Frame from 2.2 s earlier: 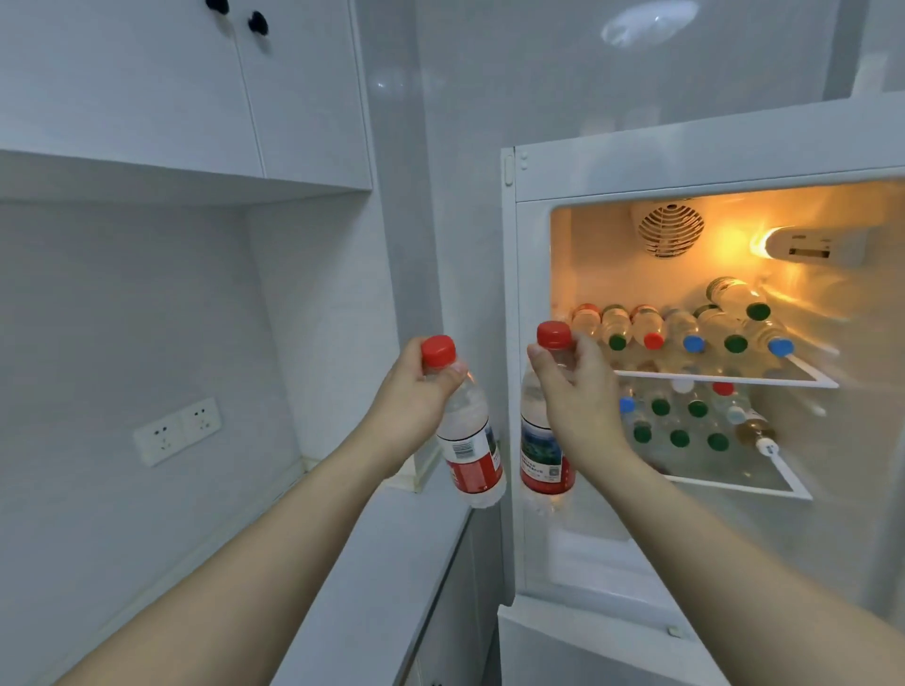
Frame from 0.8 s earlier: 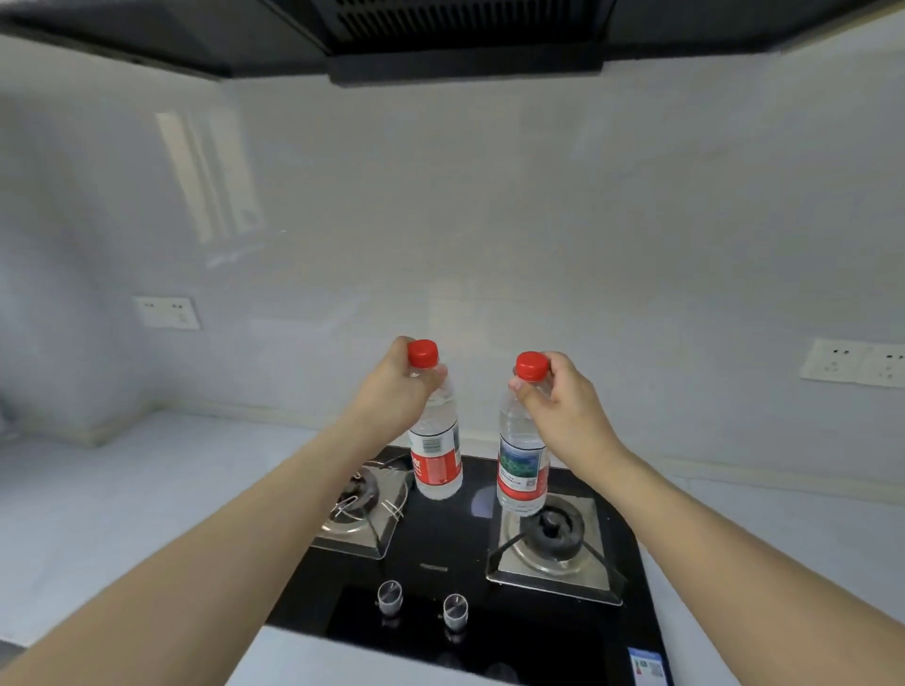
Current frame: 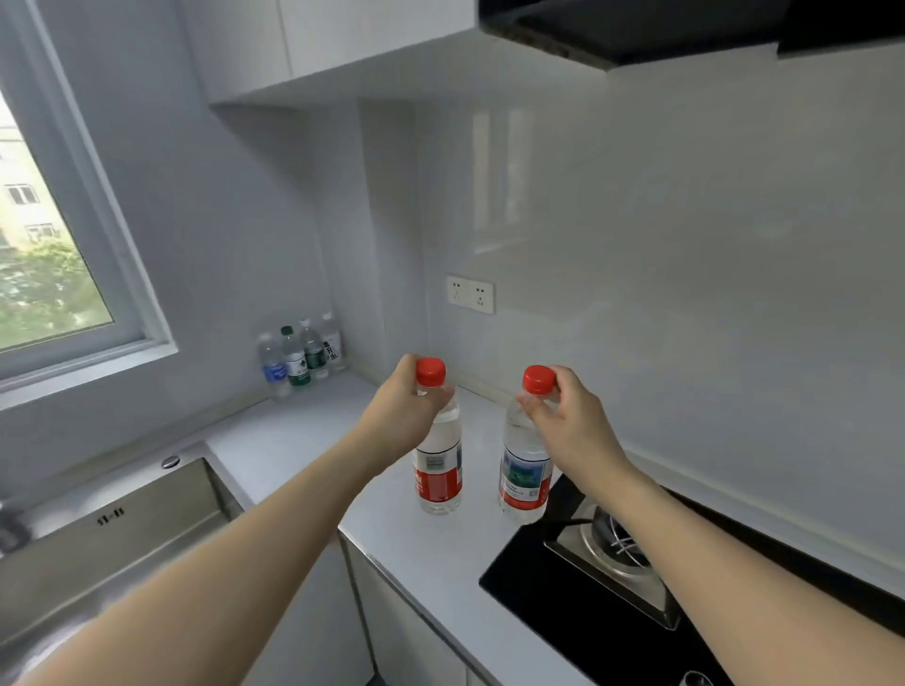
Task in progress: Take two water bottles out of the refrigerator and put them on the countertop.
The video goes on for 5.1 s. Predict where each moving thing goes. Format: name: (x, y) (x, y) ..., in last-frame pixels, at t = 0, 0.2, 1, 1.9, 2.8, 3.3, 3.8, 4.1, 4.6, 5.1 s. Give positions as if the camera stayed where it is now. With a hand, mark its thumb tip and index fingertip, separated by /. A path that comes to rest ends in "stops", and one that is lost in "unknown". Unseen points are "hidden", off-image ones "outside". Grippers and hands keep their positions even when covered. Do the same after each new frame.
red-capped water bottle with red and white label: (437, 441) (383, 427) (312, 352) (191, 351) (216, 356) (216, 358) (217, 371) (217, 371) (217, 371) hidden
red-capped water bottle with landscape picture label: (527, 451) (471, 432) (373, 361) (248, 360) (245, 361) (243, 367) (247, 371) (247, 371) (247, 371) hidden
left hand: (447, 379)/(435, 377) (395, 372)/(383, 372) (311, 323)/(306, 326) (208, 334)/(201, 337) (221, 356)/(217, 352) (222, 360)/(218, 353) (215, 340)/(208, 332) (225, 322)/(225, 315) (308, 317)/(312, 304) (471, 330)/(482, 313)
right hand: (514, 386)/(524, 370) (457, 370)/(465, 359) (356, 323)/(362, 316) (238, 334)/(244, 328) (239, 349)/(241, 344) (236, 355)/(240, 349) (239, 334)/(249, 321) (252, 322)/(266, 304) (331, 322)/(355, 301) (497, 352)/(535, 327)

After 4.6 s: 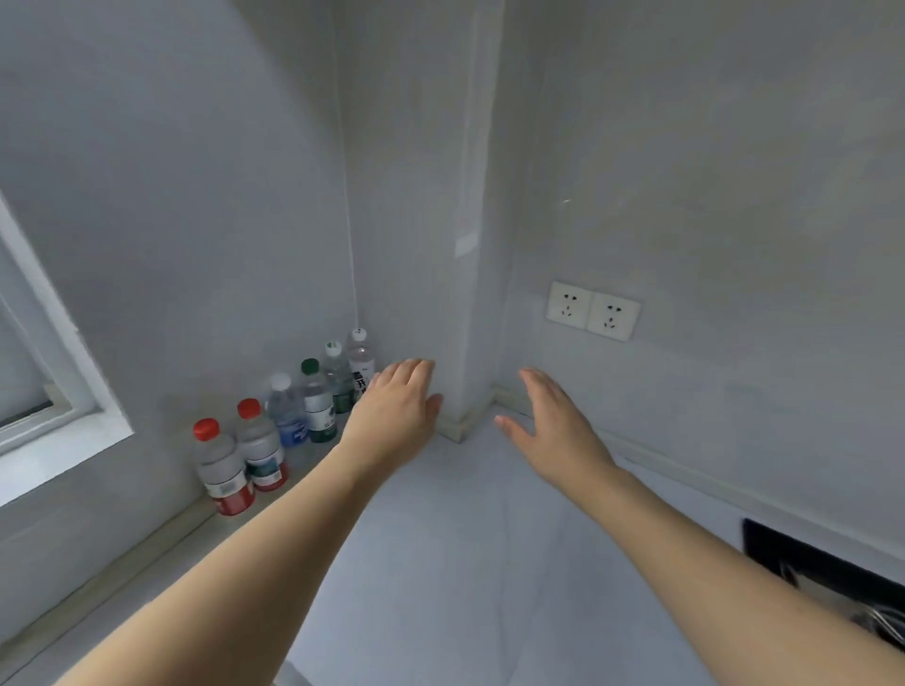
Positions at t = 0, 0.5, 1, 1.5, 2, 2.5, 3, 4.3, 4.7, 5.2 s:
left hand: (439, 392)/(432, 362) (865, 462)/(841, 415) outside unknown
right hand: (502, 410)/(527, 362) outside unknown

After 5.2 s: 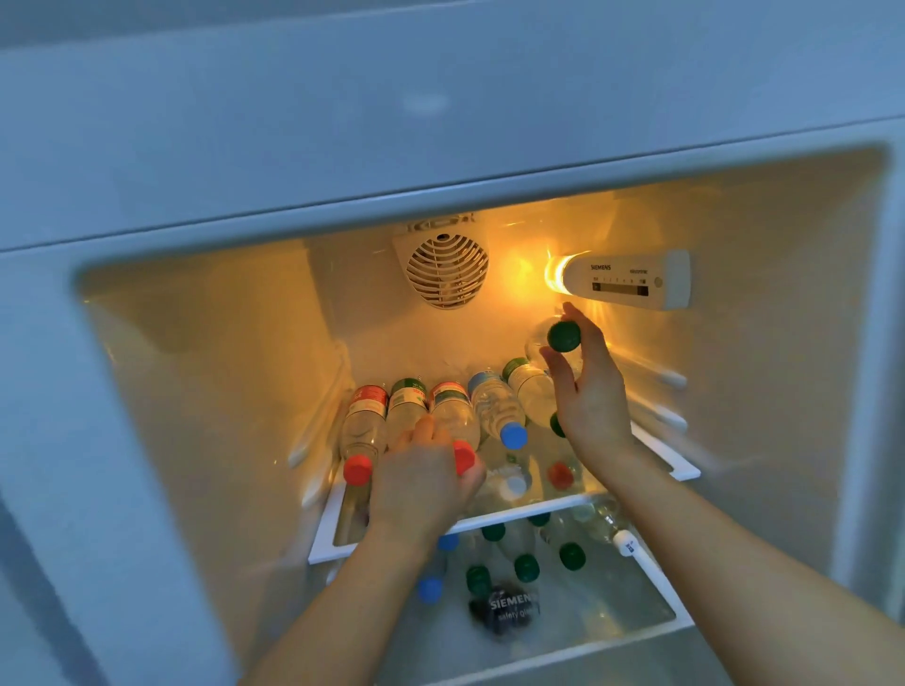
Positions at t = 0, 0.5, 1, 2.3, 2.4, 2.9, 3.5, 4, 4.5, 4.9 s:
red-capped water bottle with green mountain logo: (454, 420) (453, 439) (340, 633) hidden hidden hidden hidden hidden hidden hidden
green-capped water bottle with green and white label: (557, 348) (568, 352) (529, 430) hidden hidden hidden hidden hidden hidden hidden
left hand: (479, 449)/(452, 437) (458, 376)/(416, 388) (301, 452)/(248, 511) unknown
right hand: (550, 345)/(569, 303) (552, 278)/(565, 252) (494, 290)/(514, 226) unknown

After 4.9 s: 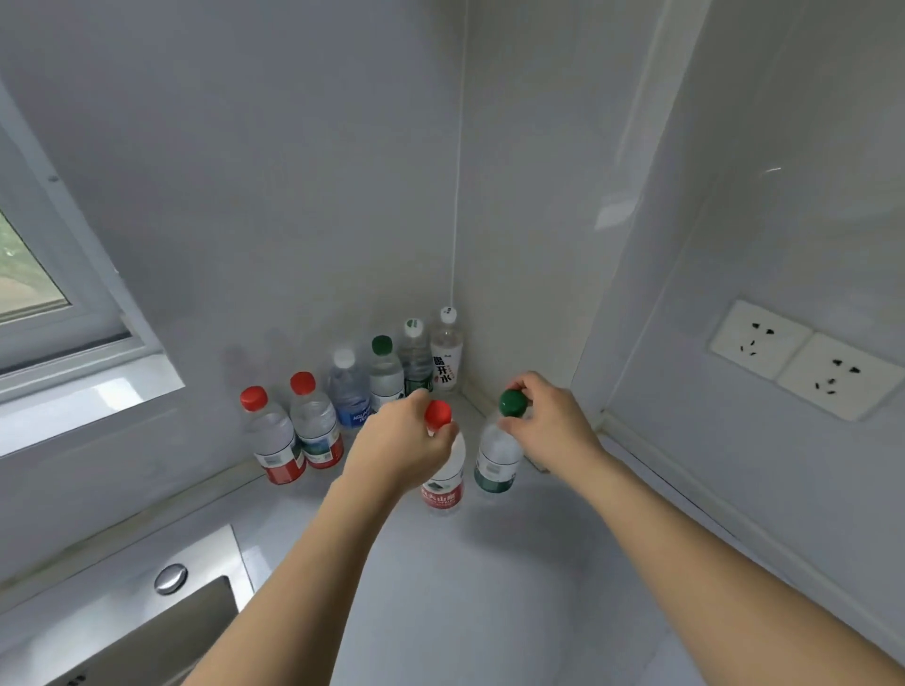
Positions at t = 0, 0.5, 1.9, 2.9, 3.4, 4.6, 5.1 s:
red-capped water bottle with green mountain logo: (443, 461) (433, 386) (430, 351) hidden hidden hidden hidden
green-capped water bottle with green and white label: (501, 446) (461, 366) (466, 331) hidden hidden hidden hidden
left hand: (453, 413)/(431, 415) (440, 360)/(432, 358) (486, 368)/(479, 332) outside unknown
right hand: (500, 417)/(504, 394) (469, 355)/(467, 340) (536, 390)/(550, 362) unknown

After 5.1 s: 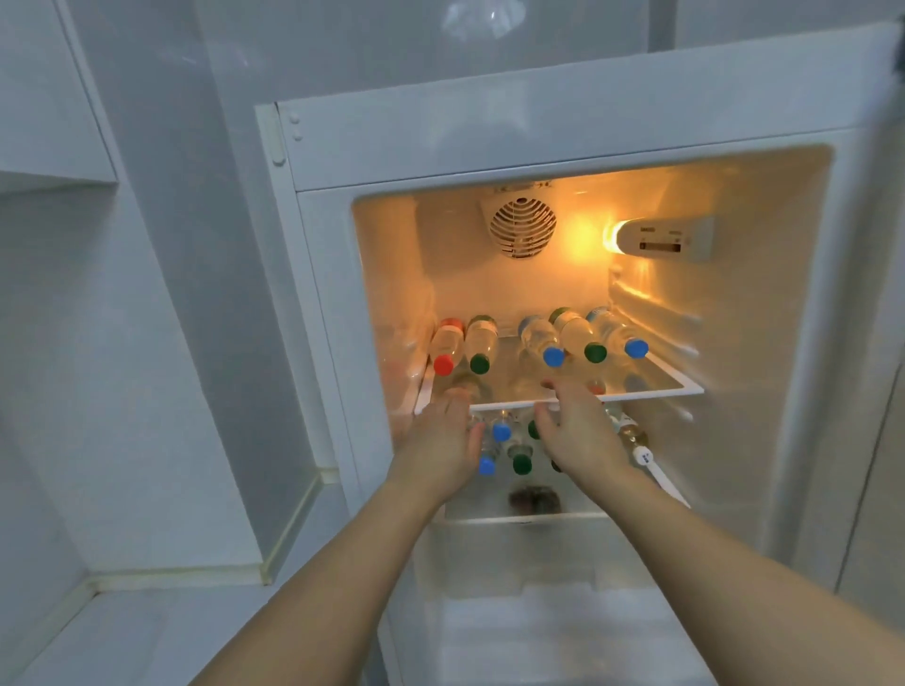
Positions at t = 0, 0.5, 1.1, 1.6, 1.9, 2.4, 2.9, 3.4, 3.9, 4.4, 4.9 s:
green-capped water bottle with red lettering on label: (481, 344) (481, 344) (481, 344) (485, 346) (478, 344) (447, 348) (367, 472) hidden hidden hidden hidden
blue-capped water bottle with blue label: (542, 341) (542, 341) (542, 341) (535, 331) (545, 337) (540, 332) (490, 416) outside hidden hidden hidden
left hand: (478, 415)/(476, 396) (494, 369)/(478, 367) (499, 352)/(477, 354) (495, 358)/(473, 342) (484, 337)/(463, 317) (440, 307)/(424, 294) (323, 376)/(306, 372) unknown
right hand: (536, 399)/(538, 382) (533, 366)/(550, 324) (537, 354)/(553, 314) (539, 335)/(552, 312) (556, 336)/(565, 321) (547, 299)/(558, 285) (462, 323)/(476, 293) outside unknown

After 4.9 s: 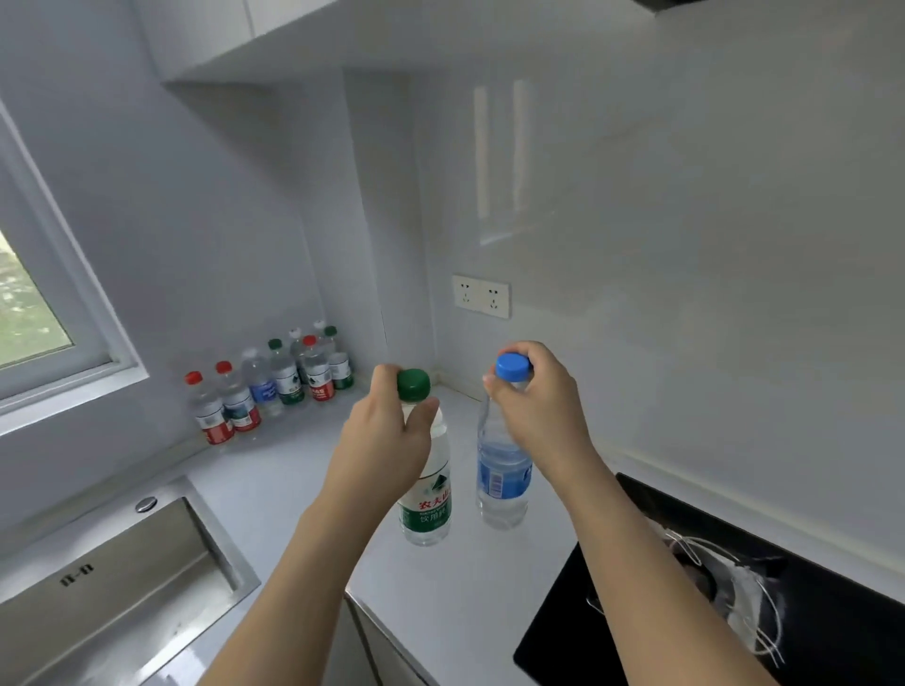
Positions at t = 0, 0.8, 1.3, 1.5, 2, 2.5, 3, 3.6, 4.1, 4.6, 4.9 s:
green-capped water bottle with red lettering on label: (424, 465) (359, 369) (278, 369) (261, 380) (261, 385) (271, 380) (270, 380) (269, 388) (269, 388) hidden hidden
blue-capped water bottle with blue label: (505, 447) (408, 362) (322, 360) (304, 366) (290, 367) (290, 373) (286, 369) (289, 372) (289, 372) hidden hidden
left hand: (429, 391)/(413, 381) (358, 329)/(347, 325) (280, 339)/(269, 335) (261, 355)/(251, 351) (262, 368)/(253, 363) (270, 368)/(263, 361) (268, 367)/(260, 361) (335, 325)/(333, 314) (469, 341)/(475, 323) (768, 463)/(789, 419) outside
right hand: (487, 370)/(496, 355) (391, 319)/(397, 309) (308, 328)/(314, 322) (289, 338)/(294, 332) (281, 352)/(284, 346) (278, 358)/(281, 349) (281, 351)/(285, 338) (364, 338)/(379, 325) (507, 364)/(533, 344) (868, 563)/outside unknown

